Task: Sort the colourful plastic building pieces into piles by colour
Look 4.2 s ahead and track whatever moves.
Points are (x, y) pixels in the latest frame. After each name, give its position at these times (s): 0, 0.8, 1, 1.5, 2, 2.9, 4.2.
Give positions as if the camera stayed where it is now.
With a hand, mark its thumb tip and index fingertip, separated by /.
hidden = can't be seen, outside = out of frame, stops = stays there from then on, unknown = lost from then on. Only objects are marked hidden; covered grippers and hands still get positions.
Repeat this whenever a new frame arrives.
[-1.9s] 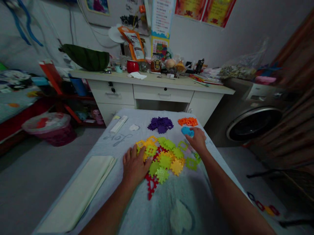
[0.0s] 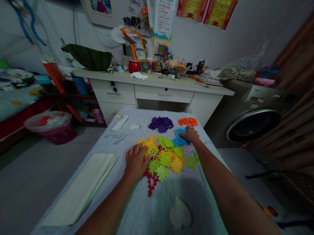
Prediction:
bunch of blue plastic pieces: (181, 136) (157, 154) (155, 154) (155, 153) (153, 152) (165, 158) (154, 153)
few blue plastic frame pieces: hidden (185, 138) (177, 140) (179, 141) (172, 147) hidden hidden
left hand: (149, 154)/(148, 148) (152, 155)/(146, 142) (153, 156)/(149, 146) (153, 157)/(150, 147) (153, 155)/(147, 147) (162, 168)/(162, 152) (146, 153)/(146, 151)
right hand: (179, 134)/(185, 129) (164, 144)/(162, 135) (177, 139)/(175, 132) (184, 144)/(181, 139) (174, 145)/(173, 138) (183, 143)/(179, 140) (183, 158)/(178, 152)

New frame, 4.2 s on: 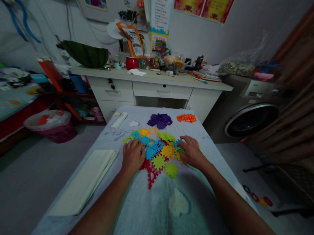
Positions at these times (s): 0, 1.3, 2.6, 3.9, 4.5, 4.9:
bunch of blue plastic pieces: (153, 148) (145, 146) stops
bunch of purple plastic pieces: (160, 120) (160, 120) (158, 121) (156, 148) stops
few purple plastic pieces: hidden hidden hidden (154, 120) (163, 126) hidden
left hand: (145, 149)/(145, 146) (144, 141)/(142, 138) (143, 141)/(140, 134) stops
right hand: (181, 153)/(176, 147) (161, 161)/(161, 156) (160, 123)/(162, 116) (154, 126)/(155, 119) (160, 135)/(160, 124) (157, 125)/(157, 120)

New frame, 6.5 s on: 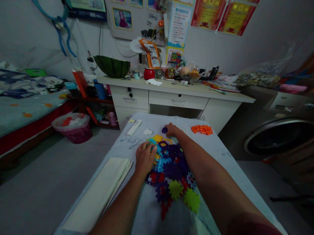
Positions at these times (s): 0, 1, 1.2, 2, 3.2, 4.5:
pile of mixed-colour plastic pieces: (171, 170) (176, 170) (175, 168) (178, 170) stops
bunch of purple plastic pieces: (173, 164) (178, 165) (182, 166) (186, 174) stops
bunch of orange plastic pieces: (202, 130) (202, 130) (202, 130) (198, 129) (169, 160) (171, 160)
few orange plastic pieces: hidden hidden hidden hidden (201, 128) (191, 132)
right hand: (167, 136)/(164, 127) (187, 180)/(180, 171) (199, 166)/(190, 163) (194, 129)/(202, 126) (176, 151)/(172, 144) (189, 138)/(189, 129)

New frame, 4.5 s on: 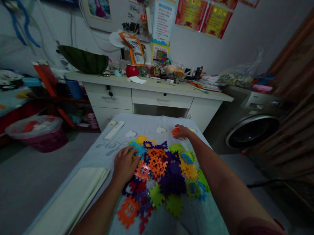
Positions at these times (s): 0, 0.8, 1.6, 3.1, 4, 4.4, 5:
pile of mixed-colour plastic pieces: (162, 175) (162, 175) (162, 175) (159, 171) (161, 174) (159, 169) (157, 170)
bunch of purple plastic pieces: (172, 176) (172, 176) (172, 176) (169, 181) (176, 193) (176, 193) hidden
bunch of orange plastic pieces: (154, 163) (154, 163) (154, 163) (158, 164) (163, 166) (162, 166) (153, 164)
few orange plastic pieces: (176, 132) (183, 133) hidden hidden hidden hidden hidden
left hand: (138, 155)/(138, 153) (138, 155)/(138, 152) (138, 154)/(138, 152) (152, 183)/(151, 158) (157, 183)/(160, 164) (154, 178)/(154, 175) (148, 174)/(147, 159)
right hand: (174, 137)/(175, 129) (181, 140)/(180, 132) (177, 170)/(175, 163) (167, 180)/(168, 158) (179, 162)/(178, 150) (189, 196)/(188, 162) (169, 157)/(168, 151)

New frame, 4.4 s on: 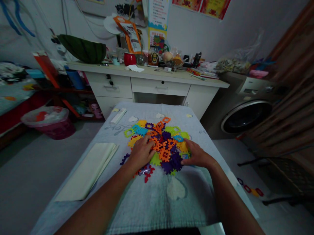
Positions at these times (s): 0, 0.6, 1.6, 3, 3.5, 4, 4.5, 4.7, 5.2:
bunch of orange plastic pieces: (160, 142) (153, 141) (151, 140) hidden hidden hidden hidden hidden hidden
left hand: (154, 150)/(154, 148) (149, 147)/(148, 136) (147, 143)/(145, 132) (154, 136)/(150, 127) (157, 129)/(156, 119) (140, 177)/(140, 143) (147, 164)/(146, 140) (150, 158)/(150, 136) (160, 135)/(164, 125)
right hand: (182, 163)/(183, 139) (167, 135)/(165, 131) (158, 139)/(153, 132) (161, 135)/(165, 125) (159, 132)/(156, 122) (168, 138)/(166, 125) (168, 158)/(166, 134) (165, 151)/(163, 135) (173, 138)/(174, 129)

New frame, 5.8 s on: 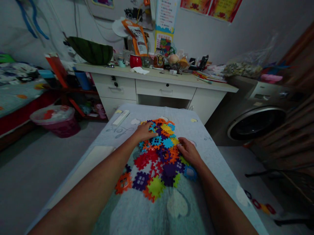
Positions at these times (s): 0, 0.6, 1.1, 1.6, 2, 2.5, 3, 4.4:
left hand: (157, 134)/(154, 125) (136, 188)/(137, 151) (147, 173)/(141, 144) (149, 168)/(141, 138) (148, 166)/(145, 140) (154, 125)/(148, 118) (154, 138)/(154, 129) (152, 137)/(155, 133)
right hand: (178, 145)/(177, 139) (166, 125)/(167, 122) (155, 128)/(156, 123) (157, 141)/(148, 135) (171, 153)/(163, 142) (175, 168)/(178, 143) (175, 160)/(178, 141) (177, 156)/(181, 139)

